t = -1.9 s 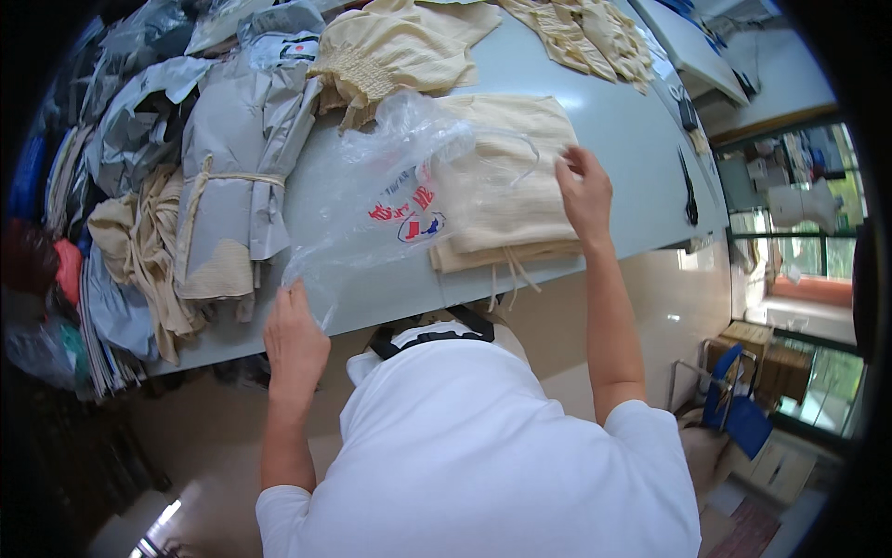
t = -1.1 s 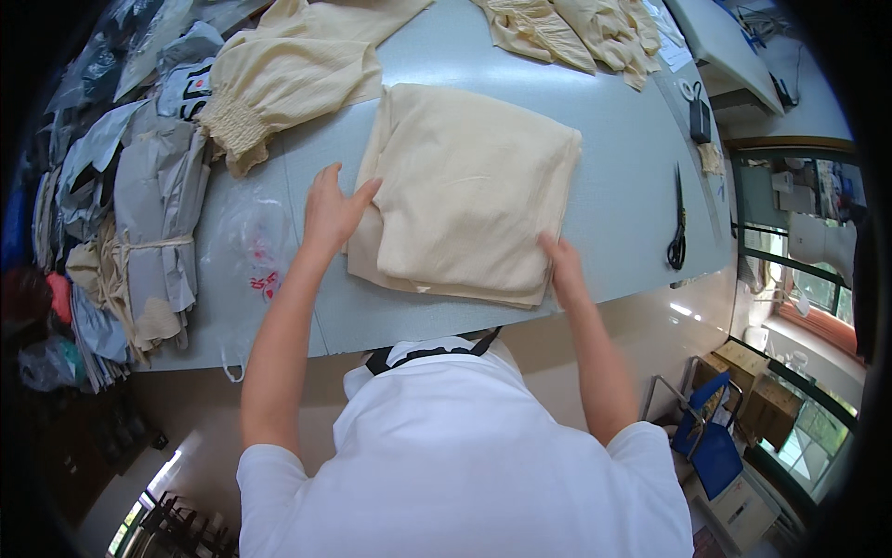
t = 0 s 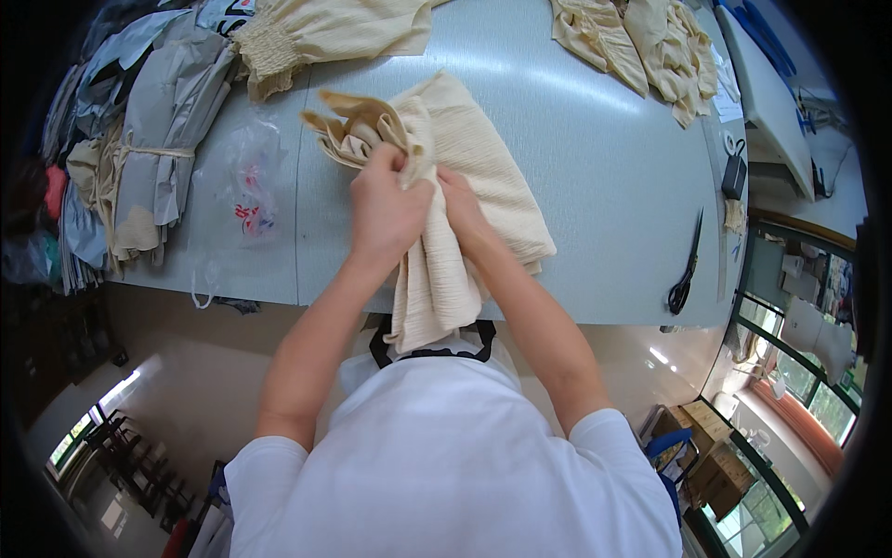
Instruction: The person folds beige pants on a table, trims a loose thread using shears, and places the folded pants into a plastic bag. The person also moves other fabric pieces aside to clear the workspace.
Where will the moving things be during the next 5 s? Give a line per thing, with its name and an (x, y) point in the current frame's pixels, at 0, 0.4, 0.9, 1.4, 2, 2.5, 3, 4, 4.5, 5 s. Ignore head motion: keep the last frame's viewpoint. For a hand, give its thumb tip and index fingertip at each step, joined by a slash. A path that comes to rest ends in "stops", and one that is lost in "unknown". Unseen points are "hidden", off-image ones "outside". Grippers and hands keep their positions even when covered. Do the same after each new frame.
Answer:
folded beige drawstring pants: (418, 223) (456, 196) (433, 180) (384, 175) (449, 184) (430, 177) (443, 168) (443, 179) (379, 175) (540, 186)
left hand: (421, 181)/(408, 171) (453, 160)/(445, 149) (432, 196)/(431, 168) (355, 191)/(359, 183) (408, 297)/(397, 290) (426, 274)/(435, 277) (432, 203)/(451, 192) (435, 226)/(440, 182) (362, 246)/(350, 211) (344, 258)/(339, 246)
right hand: (431, 170)/(419, 160) (512, 191)/(517, 188) (507, 180)/(513, 156) (395, 170)/(400, 152) (441, 262)/(437, 229) (438, 190)/(424, 179) (430, 231)/(401, 204) (445, 220)/(459, 158) (397, 195)/(419, 162) (567, 198)/(561, 183)

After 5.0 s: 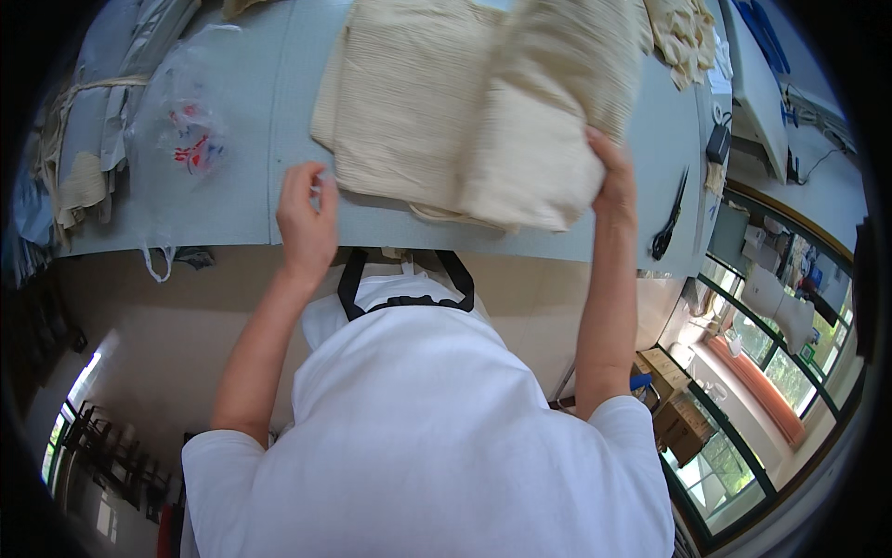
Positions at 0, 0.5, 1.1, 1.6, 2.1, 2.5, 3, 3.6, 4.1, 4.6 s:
folded beige drawstring pants: (555, 119) (613, 169) (629, 158) (629, 158) (629, 158) (629, 158) (629, 158) (629, 158) (626, 154) (559, 140)
folded beige garment: (411, 105) (446, 122) (446, 119) (444, 104) (451, 102) (394, 77) (509, 53) (681, 230) (661, 206) (484, 217)
left hand: (333, 181)/(327, 168) (350, 171)/(338, 173) (429, 201)/(418, 198) (442, 130)/(456, 121) (442, 123)/(445, 84) (333, 94)/(324, 81) (531, 117)/(522, 86) (639, 198)/(628, 161) (622, 161)/(611, 136) (552, 211)/(573, 169)
right hand: (585, 133)/(574, 119) (630, 183)/(650, 179) (479, 84)/(470, 81) (456, 86)/(449, 73) (526, 141)/(538, 127) (372, 109)/(411, 50) (547, 105)/(551, 85) (711, 243)/(708, 224) (680, 214)/(680, 192) (579, 185)/(560, 164)

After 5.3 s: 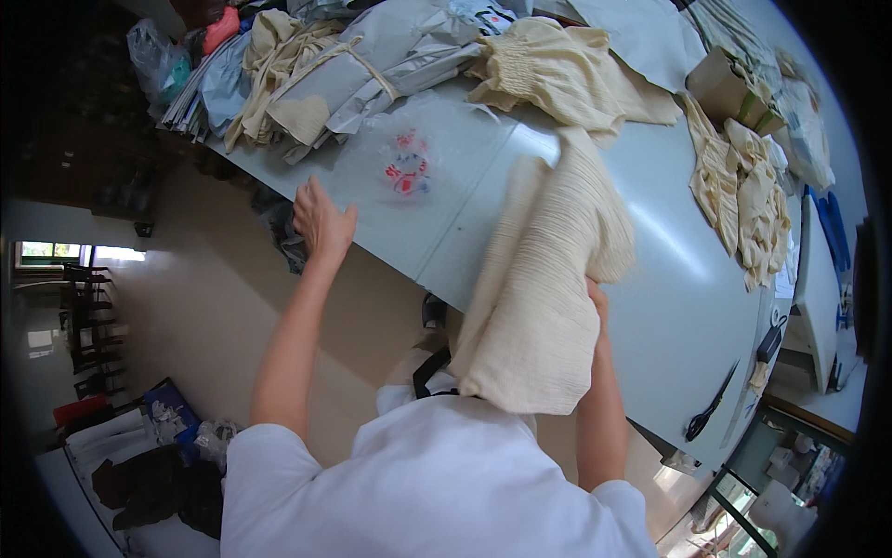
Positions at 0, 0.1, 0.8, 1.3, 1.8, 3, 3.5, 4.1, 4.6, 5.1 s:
clear plastic bag with red print: (404, 160) (404, 160) (396, 132) (382, 143) (476, 136) (533, 187) (542, 204) (555, 230) (562, 195) (567, 198)
folded beige drawstring pants: (546, 279) (506, 260) (426, 254) (485, 244) (536, 236) (526, 187) (541, 184) (561, 228) (559, 208) (568, 216)
folded beige garment: (499, 258) (440, 248) hidden hidden (450, 234) hidden hidden (614, 201) (618, 192) hidden
left hand: (347, 206)/(320, 181) (342, 186)/(326, 167) (365, 187)/(373, 166) (395, 256)/(412, 222) (396, 265)/(404, 250) (471, 295)/(471, 306) (453, 214)/(481, 197) (467, 46)/(490, 41) (510, 39)/(516, 41) (625, 290)/(644, 283)
right hand: (577, 284)/(557, 267) (527, 269)/(510, 249) (443, 214)/(423, 217) unknown

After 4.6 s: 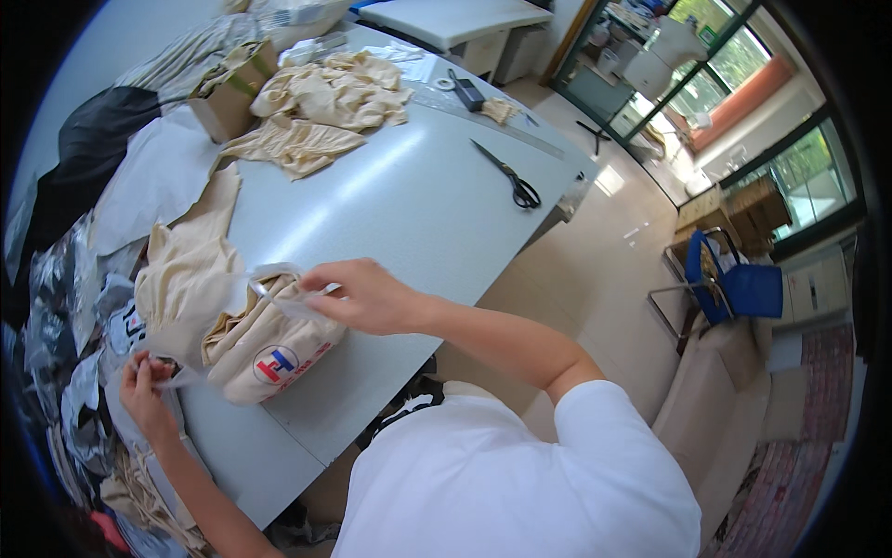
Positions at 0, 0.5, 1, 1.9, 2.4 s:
black tailor's shears: (510, 177) (510, 178) (474, 153) (491, 122) hidden
left hand: (141, 360)/(142, 352) (308, 352)/(303, 335) (531, 247)/(527, 235) (524, 142)/(513, 121) (640, 156)/(640, 149)
right hand: (319, 295)/(314, 286) (518, 219)/(525, 199) (496, 185)/(493, 170) (637, 268)/(634, 272) unknown

